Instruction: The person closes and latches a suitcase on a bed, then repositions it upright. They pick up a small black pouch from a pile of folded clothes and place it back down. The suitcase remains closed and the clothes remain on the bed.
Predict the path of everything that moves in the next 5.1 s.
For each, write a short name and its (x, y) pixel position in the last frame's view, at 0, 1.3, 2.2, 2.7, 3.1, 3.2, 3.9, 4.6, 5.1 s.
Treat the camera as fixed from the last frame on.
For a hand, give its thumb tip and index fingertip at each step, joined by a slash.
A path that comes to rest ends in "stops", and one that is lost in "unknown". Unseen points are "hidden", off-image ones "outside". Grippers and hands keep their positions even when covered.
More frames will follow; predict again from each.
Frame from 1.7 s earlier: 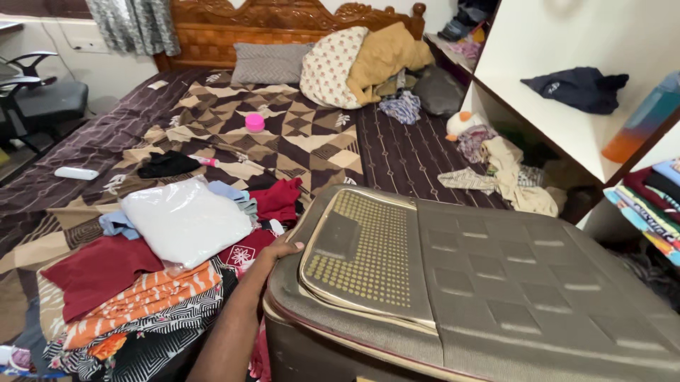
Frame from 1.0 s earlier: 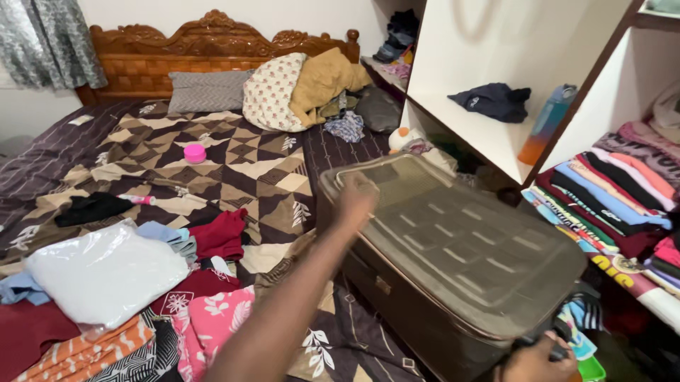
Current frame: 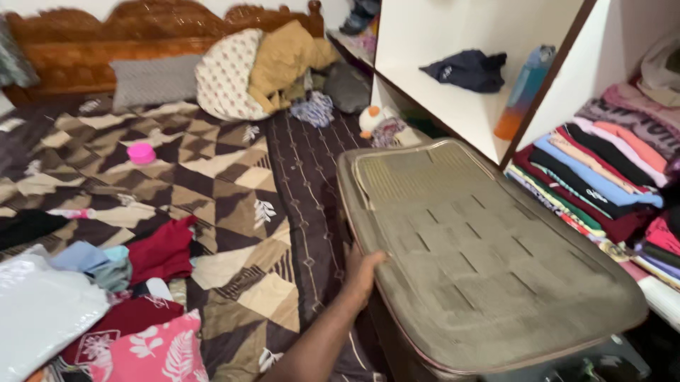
olive-brown wheeled suitcase: (478, 265) (458, 288) (424, 245) (410, 231) (404, 254) (407, 253) (407, 248) (394, 257) (304, 277)
left hand: (384, 257)/(378, 238) (391, 249)/(376, 241) (345, 252)/(336, 245) (343, 249)/(332, 250) (345, 249)/(332, 250) (346, 250)/(332, 252) (339, 253)/(330, 255) (351, 258)/(338, 254) (254, 378)/(235, 344)
right hand: (532, 348)/(539, 354) (502, 345)/(512, 358) (435, 324)/(447, 328) (426, 321)/(440, 324) (414, 296)/(437, 283) (399, 264)/(420, 247) (378, 272)/(395, 250) (386, 274)/(401, 262) (281, 380)/(294, 335)

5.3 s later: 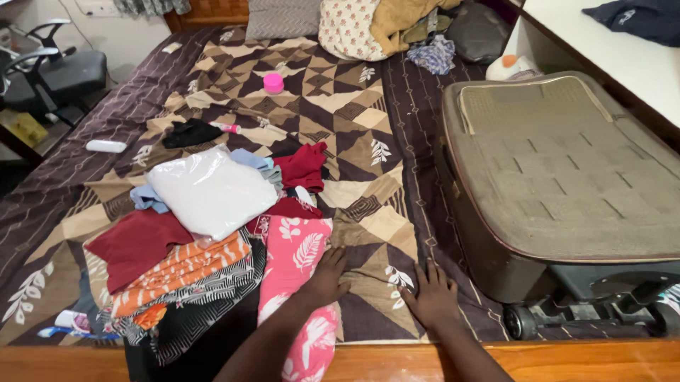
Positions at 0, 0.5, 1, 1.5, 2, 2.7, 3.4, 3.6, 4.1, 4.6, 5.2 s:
pink leaf-print garment: (297, 271) (315, 295) (356, 275) (363, 207) (351, 242) stops
white garment in plastic wrap: (212, 191) (212, 191) (212, 191) (212, 191) (213, 179) (361, 185) (360, 178) stops
plain black folded garment: (207, 348) (207, 348) (207, 348) (207, 348) (207, 348) (207, 348) (207, 348) (207, 348) (207, 348) (222, 345) (277, 280)
black-and-white patterned garment: (197, 300) (197, 300) (197, 300) (197, 300) (197, 300) (197, 300) (190, 298) (189, 294) (212, 301) stops
left hand: (348, 285)/(345, 255) (319, 281)/(283, 266) (358, 251)/(339, 244) (361, 203)/(329, 174) (230, 215)/(207, 182) (357, 250)/(347, 217) (254, 275)/(221, 258) (245, 264)/(220, 251) (285, 343)/(267, 303) (240, 326)/(244, 301) (263, 284)/(254, 258)

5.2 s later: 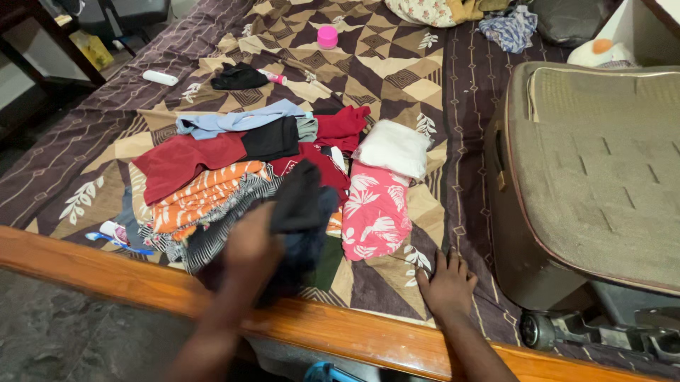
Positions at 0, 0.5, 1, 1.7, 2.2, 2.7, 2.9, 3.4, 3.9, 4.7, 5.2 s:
pink leaf-print garment: (377, 212) (377, 212) (377, 212) (377, 212) (377, 212) (377, 212) (377, 212) (396, 198) (411, 225) (400, 232) (400, 234)
plain black folded garment: (287, 228) (377, 239) (378, 222) (351, 182) stops
navy garment with blue label: (306, 249) (319, 264) (331, 277) (384, 220) (380, 223) (354, 254) (335, 277) stops
left hand: (277, 232)/(272, 206) (368, 262)/(345, 222) (363, 220)/(347, 201) (367, 260)/(364, 240) (348, 250)/(364, 224) (339, 291)/(338, 261) (392, 263)/(392, 234) (381, 228)/(385, 211) (429, 291)/(429, 257) (379, 241)/(370, 215) (398, 253)/(387, 219)

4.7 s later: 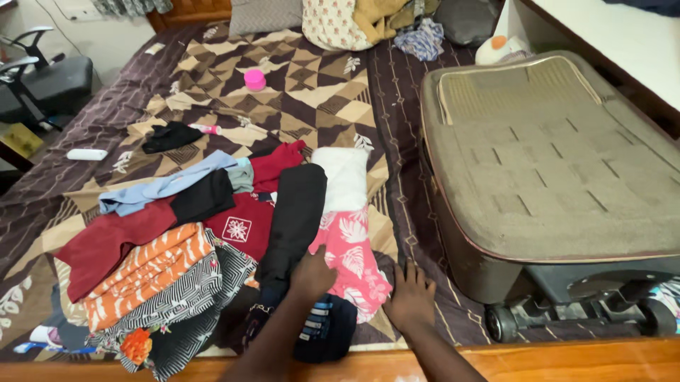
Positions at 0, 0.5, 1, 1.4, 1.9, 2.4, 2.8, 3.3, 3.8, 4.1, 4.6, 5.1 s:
plain black folded garment: (294, 223) (294, 223) (294, 223) (294, 223) (294, 223) (294, 223) (294, 223) (294, 223) (286, 226) (285, 224) (279, 163) (306, 175)
left hand: (335, 270)/(322, 245) (353, 280)/(335, 247) (352, 279)/(335, 248) (351, 276)/(335, 245) (350, 282)/(336, 247) (359, 301)/(332, 260) (360, 295)/(332, 256) (357, 294)/(331, 256) (313, 281)/(300, 232) (298, 270)/(285, 243) (254, 142)/(251, 132) (305, 221)/(299, 218)
right hand: (384, 295)/(398, 263) (386, 298)/(397, 265) (388, 296)/(398, 264) (384, 299)/(399, 268) (383, 300)/(398, 273) (384, 303)/(399, 277) (382, 305)/(399, 274) (380, 305)/(397, 276) (379, 305)/(397, 276) (379, 306)/(397, 277) (381, 307)/(399, 294) (382, 309)/(401, 294)

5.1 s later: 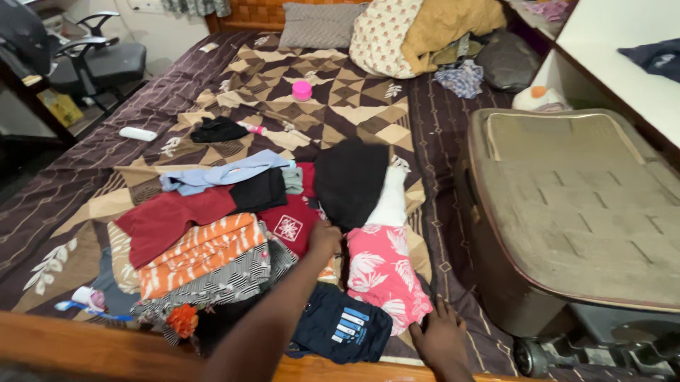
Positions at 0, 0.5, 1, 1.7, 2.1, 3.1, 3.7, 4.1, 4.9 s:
black-and-white patterned garment: (212, 292) (212, 292) (212, 292) (212, 292) (212, 292) (191, 253) (194, 281) (208, 281) (222, 278)
orange-and-white patterned garment: (200, 255) (200, 255) (200, 255) (200, 255) (200, 255) (209, 200) (199, 228) stops
plain rust-red garment: (172, 220) (172, 220) (147, 218) (167, 209) (172, 197) (178, 188) stops
light blue garment: (225, 172) (225, 172) (225, 172) (222, 161) (232, 155) (227, 152) stops
left hand: (343, 226)/(337, 223) (254, 204)/(228, 176) (241, 205)/(216, 170) (261, 198)/(241, 162) (253, 192)/(244, 164) (254, 239)/(217, 200) (275, 306)/(239, 261) (280, 303)/(256, 292) (273, 303)/(245, 280)
right hand: (412, 324)/(430, 311) (408, 284)/(418, 264) (340, 297)/(341, 269) (341, 299)/(342, 272) (345, 300)/(349, 271) (350, 298)/(355, 272) (333, 346)/(339, 303) (322, 328)/(323, 283) (383, 350)/(381, 320)

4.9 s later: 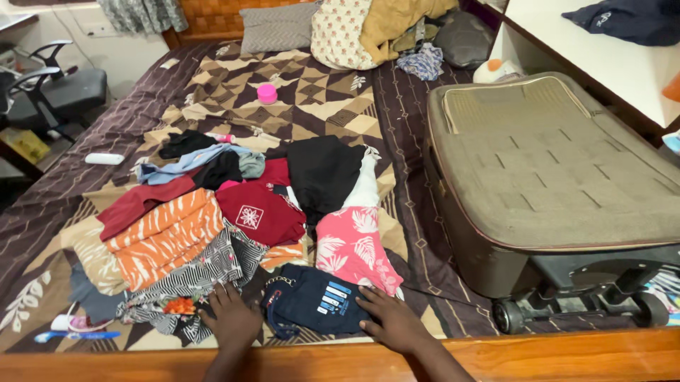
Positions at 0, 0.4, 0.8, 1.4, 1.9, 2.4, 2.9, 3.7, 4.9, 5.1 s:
navy garment with blue label: (313, 302) (337, 298) (313, 304) (322, 305) stops
left hand: (255, 303)/(224, 285) (299, 264)/(296, 249) (361, 280)/(341, 244) (359, 280)/(343, 243) (365, 286)/(345, 244) (347, 280)/(341, 258) stops
right hand: (362, 327)/(358, 299) (375, 319)/(369, 304) (392, 271)/(394, 256) (375, 302)/(375, 267) (377, 307)/(376, 269) (372, 305)/(379, 264) (372, 305)/(379, 265) (372, 307)/(377, 268) (378, 303)/(379, 270) (377, 302)/(379, 269)

